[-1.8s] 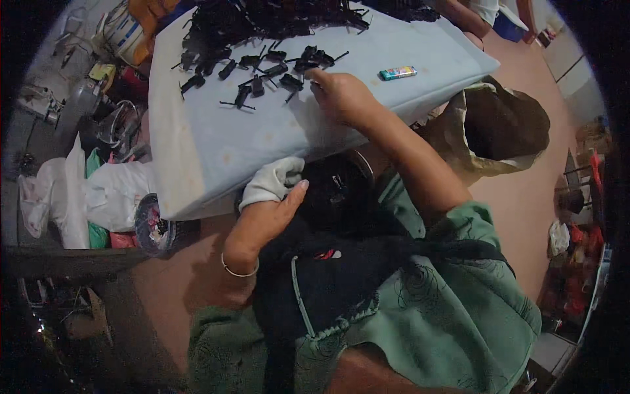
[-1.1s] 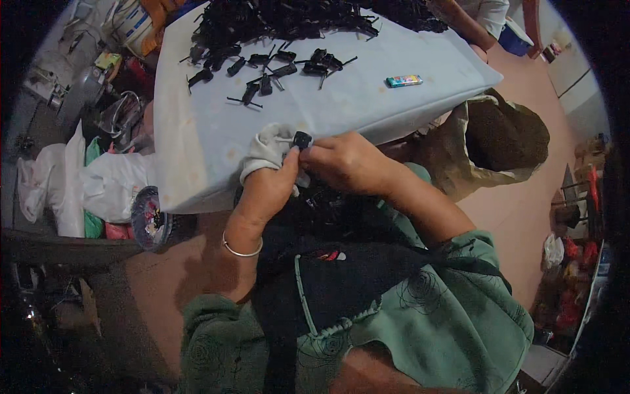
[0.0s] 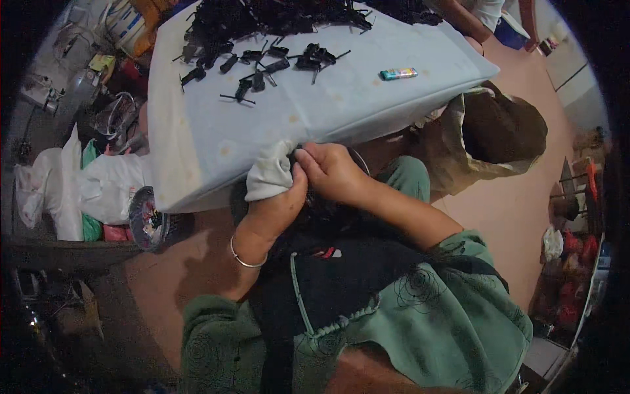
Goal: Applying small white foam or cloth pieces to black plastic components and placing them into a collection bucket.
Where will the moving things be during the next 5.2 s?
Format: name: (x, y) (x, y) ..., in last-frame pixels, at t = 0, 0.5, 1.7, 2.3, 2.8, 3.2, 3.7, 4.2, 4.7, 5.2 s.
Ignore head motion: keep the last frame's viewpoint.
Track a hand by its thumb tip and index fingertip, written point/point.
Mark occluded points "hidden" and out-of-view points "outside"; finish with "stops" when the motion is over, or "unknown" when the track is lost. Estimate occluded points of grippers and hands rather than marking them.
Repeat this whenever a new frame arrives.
black plastic component: (326, 58) (326, 58) (326, 58) (326, 58) (298, 86) (297, 104) (297, 140) (288, 143) (285, 144) (290, 147)
left hand: (297, 163)/(292, 144) (297, 162)/(292, 147) (294, 162)/(295, 142) (300, 172)/(301, 151) (301, 165)/(298, 148) (291, 137)/(285, 121) (301, 149)/(297, 130) (290, 152)/(284, 134) (282, 151)/(284, 142) (289, 155)/(292, 137)
right hand: (297, 154)/(305, 163) (303, 157)/(308, 171) (304, 158)/(309, 164) (329, 99)/(332, 97) (325, 104)/(324, 95) (329, 127)/(327, 121) (298, 134)/(311, 140) (293, 146)/(295, 161) (310, 153)/(306, 144) (304, 149)/(308, 151)

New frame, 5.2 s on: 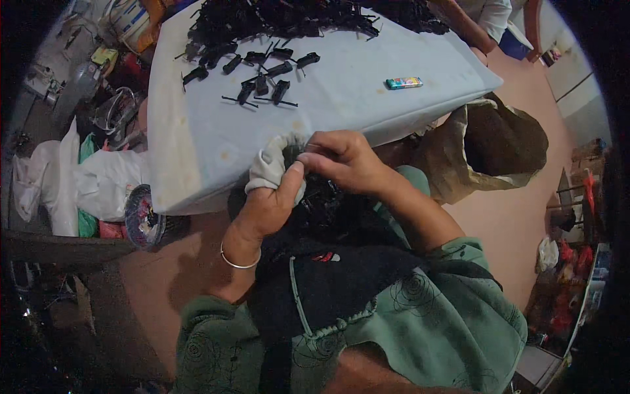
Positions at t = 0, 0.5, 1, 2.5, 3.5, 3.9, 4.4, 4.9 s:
black plastic component: (280, 92) (280, 92) (279, 92) (283, 151) (282, 155) (276, 160) hidden hidden
black plastic component: (245, 93) (245, 93) (245, 93) (245, 93) (245, 93) (245, 93) (240, 109) (268, 143)
left hand: (291, 162)/(294, 143) (288, 166)/(284, 145) (290, 159)/(283, 142) (291, 157)/(282, 140) (285, 167)/(282, 148) (286, 173)/(277, 152) (240, 139)/(227, 125) (274, 153)/(275, 138)
right hand: (307, 157)/(310, 158) (291, 161)/(299, 167) (303, 117)/(307, 110) (297, 152)/(298, 162) (291, 159)/(300, 168) (280, 154)/(291, 164) (270, 132)/(273, 124) (275, 134)/(284, 142)

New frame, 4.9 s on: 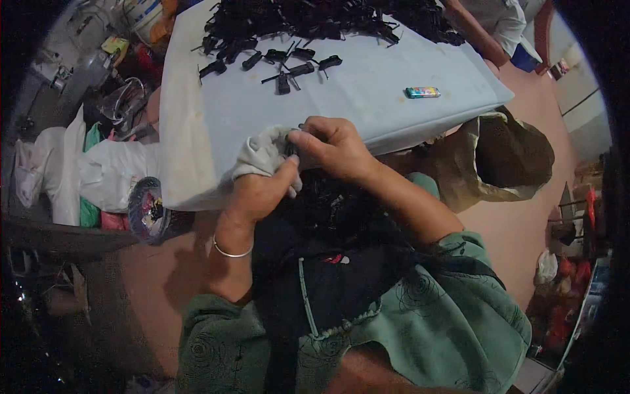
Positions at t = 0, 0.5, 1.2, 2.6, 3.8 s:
black plastic component: (330, 62) (330, 62) (330, 62) (330, 62) (322, 141)
left hand: (295, 154)/(296, 138) (297, 157)/(293, 140) (298, 153)/(292, 139) (319, 178)/(318, 154) (317, 157)/(319, 142)
right hand: (296, 135)/(303, 144) (296, 148)/(300, 162) (307, 145)/(309, 156) (317, 97)/(328, 99) (319, 159)/(330, 157)

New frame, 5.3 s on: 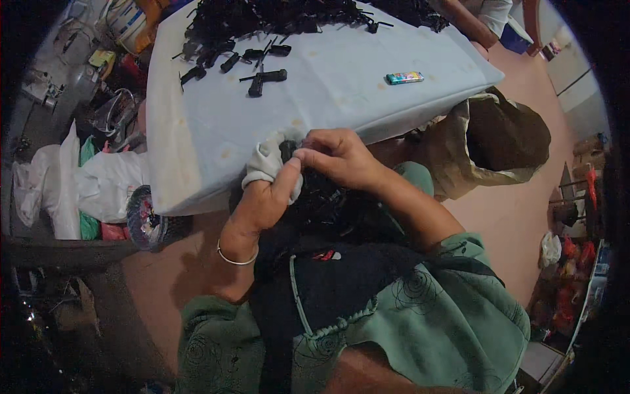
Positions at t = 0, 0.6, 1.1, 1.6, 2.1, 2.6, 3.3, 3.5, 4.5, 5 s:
black plastic component: (275, 76) (275, 76) (275, 76) (293, 132) (290, 140) (295, 145) (293, 158) (291, 158) (285, 156) (286, 159)
left hand: (290, 159)/(292, 140) (291, 165)/(284, 142) (309, 178)/(307, 152) (279, 142)/(289, 137) (288, 145)/(291, 139) (300, 157)/(298, 147) (297, 164)/(293, 147) (294, 163)/(289, 147) (292, 162)/(293, 143) (297, 171)/(288, 146)
right hand: (301, 158)/(305, 160) (290, 158)/(297, 171) (286, 84)/(294, 74) (323, 130)/(317, 110) (310, 170)/(299, 148) (305, 146)/(313, 149) (300, 154)/(309, 168) (295, 155)/(300, 170) (304, 161)/(311, 162) (294, 161)/(303, 173)

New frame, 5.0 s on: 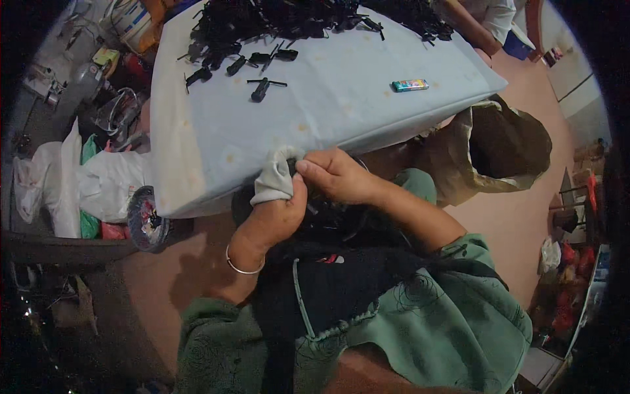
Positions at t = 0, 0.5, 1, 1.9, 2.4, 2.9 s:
black plastic component: (260, 92) (258, 91) (274, 146) (294, 158) (281, 148) (292, 158)
left hand: (302, 176)/(294, 151) (285, 163)/(279, 149) (273, 142)/(265, 133) (296, 166)/(289, 147) (279, 154)/(278, 140) (294, 163)/(294, 144)
right hand: (299, 166)/(308, 178) (283, 93)/(292, 88) (289, 168)/(298, 161) (294, 157)/(299, 169) (315, 163)/(313, 151) (305, 160)/(313, 165)

